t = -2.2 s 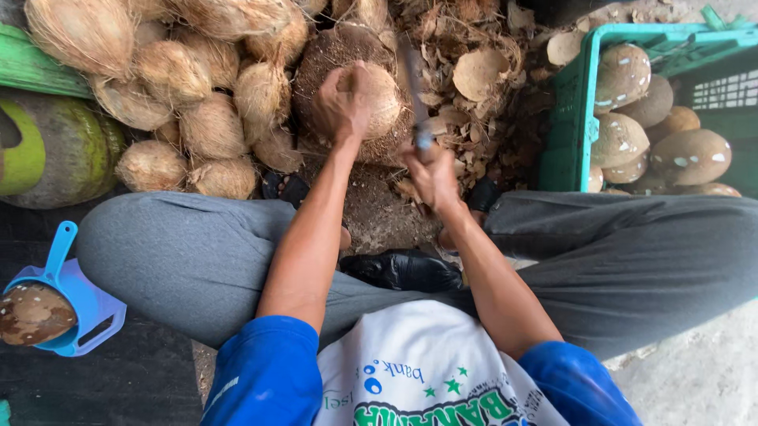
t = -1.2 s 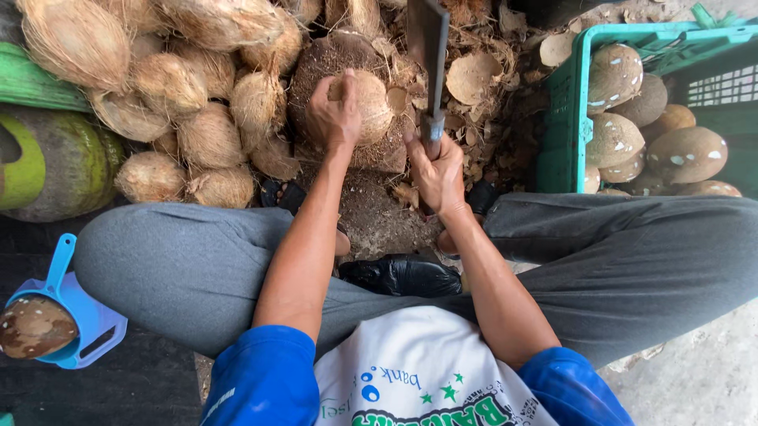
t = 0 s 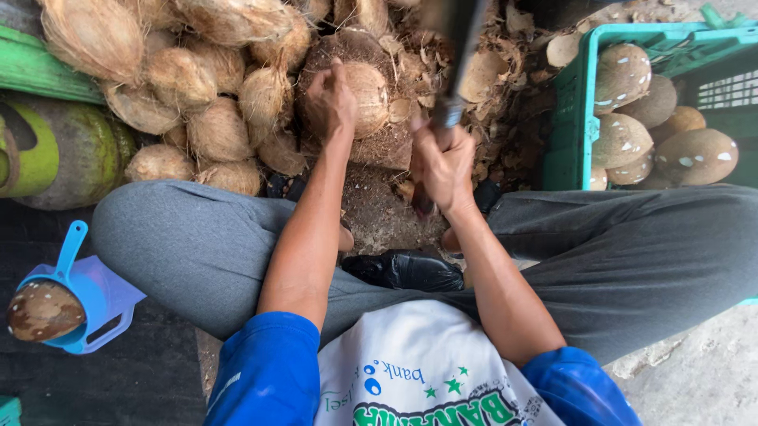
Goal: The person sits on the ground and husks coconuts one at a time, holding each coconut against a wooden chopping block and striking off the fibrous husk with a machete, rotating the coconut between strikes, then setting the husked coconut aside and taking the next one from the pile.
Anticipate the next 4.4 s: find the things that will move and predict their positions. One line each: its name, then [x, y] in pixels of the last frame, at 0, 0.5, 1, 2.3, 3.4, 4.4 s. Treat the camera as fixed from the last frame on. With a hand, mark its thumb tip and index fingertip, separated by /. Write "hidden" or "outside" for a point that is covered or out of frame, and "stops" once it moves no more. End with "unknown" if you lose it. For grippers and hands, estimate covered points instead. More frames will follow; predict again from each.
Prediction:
machete with wooden handle: [451, 92] [446, 114] [402, 119] [429, 107] [416, 120] [420, 111]
left hand: [333, 57]/[344, 83] [339, 59]/[345, 76] [340, 56]/[348, 76] [348, 67]/[353, 83] [354, 66]/[354, 82] [342, 64]/[353, 77]
right hand: [413, 134]/[417, 158] [403, 137]/[412, 157] [396, 143]/[407, 161] [403, 139]/[412, 164] [403, 145]/[410, 157] [405, 146]/[412, 159]

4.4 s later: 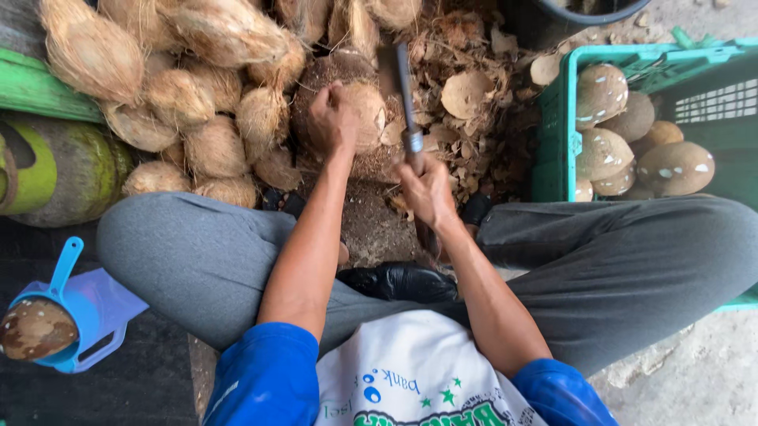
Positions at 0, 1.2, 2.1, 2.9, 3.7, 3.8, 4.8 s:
machete with wooden handle: [411, 128] [434, 121] [398, 135] [423, 125] [406, 130] [406, 133] [397, 138]

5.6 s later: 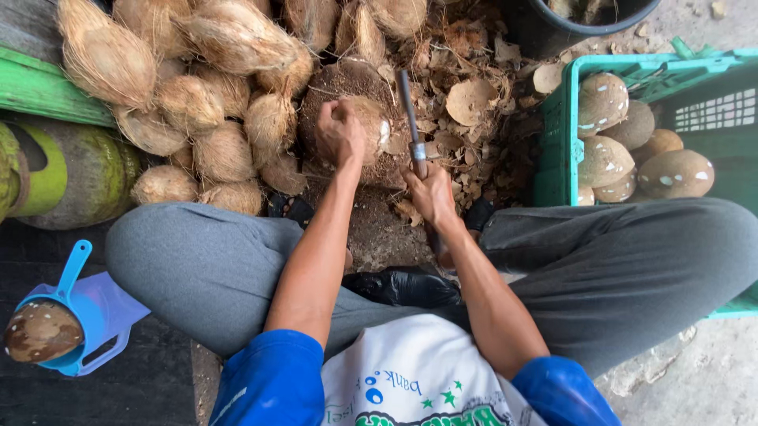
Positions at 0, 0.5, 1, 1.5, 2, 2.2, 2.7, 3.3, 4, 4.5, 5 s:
machete with wooden handle: [416, 140] [424, 131] [418, 135] [429, 127] [419, 138] [391, 146] [419, 131] [404, 148] [402, 144] [421, 125] [429, 122]
right hand: [401, 166]/[409, 183] [402, 161]/[411, 180] [404, 165]/[412, 174] [404, 161]/[413, 181] [395, 167]/[399, 183] [385, 174]/[391, 188] [399, 163]/[408, 179] [390, 176]/[397, 191] [390, 171]/[404, 188] [396, 159]/[401, 178] [396, 157]/[399, 173]

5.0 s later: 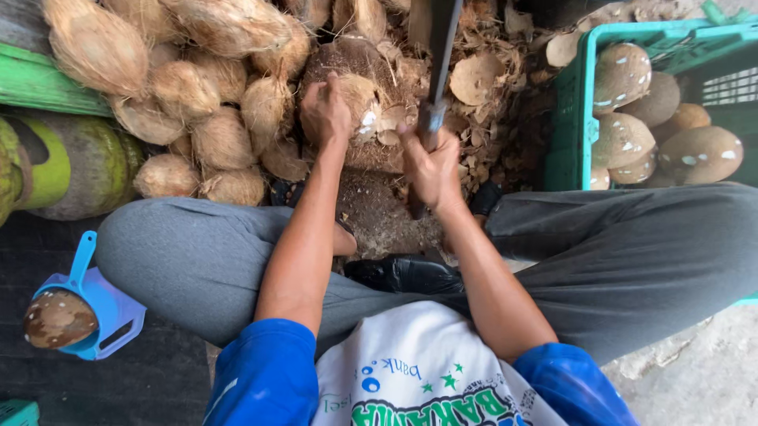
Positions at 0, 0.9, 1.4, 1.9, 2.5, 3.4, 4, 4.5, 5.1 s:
brown coconut: [348, 109] [364, 113] [364, 109] [365, 107] [367, 110] [355, 114] [344, 112] [362, 107] [363, 108]
machete with wooden handle: [434, 102] [417, 115] [417, 119] [424, 113] [409, 131] [426, 121] [428, 127] [413, 126] [428, 113]
left hand: [329, 71]/[335, 92] [353, 81]/[346, 80] [349, 70]/[356, 89] [350, 71]/[355, 90] [348, 78]/[352, 95] [328, 81]/[337, 97] [348, 77]/[324, 82] [348, 70]/[349, 77] [346, 74]/[346, 80]
right hand: [399, 140]/[403, 157] [401, 151]/[405, 152] [405, 150]/[414, 168] [405, 151]/[416, 170] [402, 156]/[407, 171] [397, 153]/[404, 169] [434, 153]/[438, 150] [400, 149]/[410, 162] [404, 157]/[406, 167]

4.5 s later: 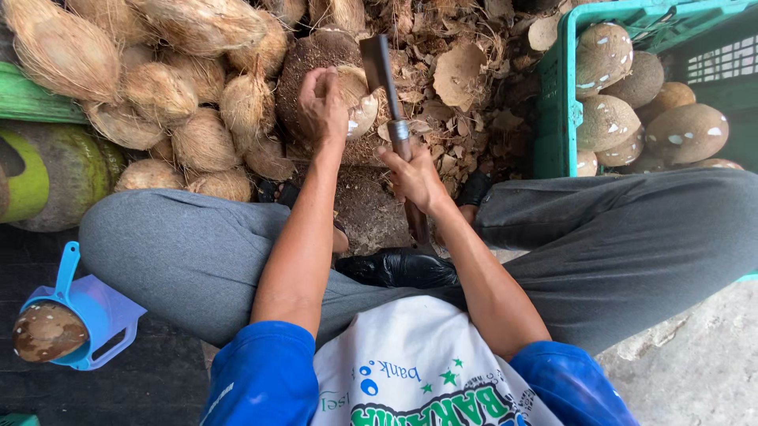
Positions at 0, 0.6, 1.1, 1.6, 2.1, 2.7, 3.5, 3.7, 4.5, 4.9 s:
brown coconut: [346, 102] [347, 103] [348, 105] [348, 105] [348, 103] [337, 102] [345, 93] [346, 96] [343, 98] [330, 100]
machete with wooden handle: [397, 118] [412, 105] [386, 121] [399, 118] [392, 124] [398, 121] [430, 91] [398, 112] [412, 98] [393, 117]
left hand: [329, 64]/[331, 72] [327, 68]/[329, 75] [332, 71]/[331, 76] [330, 74]/[328, 73] [330, 77]/[327, 79] [316, 67]/[316, 69] [329, 44]/[331, 64] [333, 50]/[332, 68] [322, 58]/[328, 75] [312, 74]/[292, 59]
right hand: [385, 142]/[396, 155] [390, 151]/[392, 161] [387, 151]/[390, 162] [391, 151]/[393, 161] [388, 155]/[392, 167] [385, 159]/[397, 164] [399, 129]/[410, 152] [389, 142]/[397, 154] [390, 132]/[403, 152] [382, 152]/[397, 154]

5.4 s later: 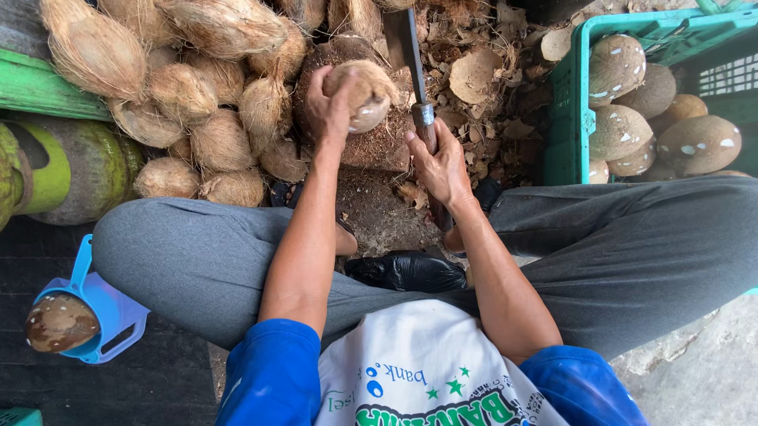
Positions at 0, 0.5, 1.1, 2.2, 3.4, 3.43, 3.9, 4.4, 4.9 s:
brown coconut: [358, 97] [371, 89] [367, 87] [365, 91] [359, 104] [358, 102] [357, 102] [352, 109] [351, 114]
machete with wooden handle: [422, 102] [423, 116] [444, 96] [423, 107] [418, 114] [424, 110] [400, 120] [412, 113] [401, 133]
left hand: [349, 66]/[331, 58] [363, 46]/[362, 56] [359, 44]/[359, 61] [354, 53]/[355, 65] [332, 57]/[341, 80] [332, 58]/[342, 82] [337, 67]/[343, 86] [323, 72]/[334, 90] [326, 83]/[333, 86]
right hand: [407, 134]/[419, 144] [412, 137]/[423, 154] [418, 129]/[418, 144] [403, 130]/[413, 151] [399, 143]/[411, 163] [401, 141]/[413, 162] [395, 146]/[399, 157] [392, 138]/[407, 161] [394, 161]/[399, 173]

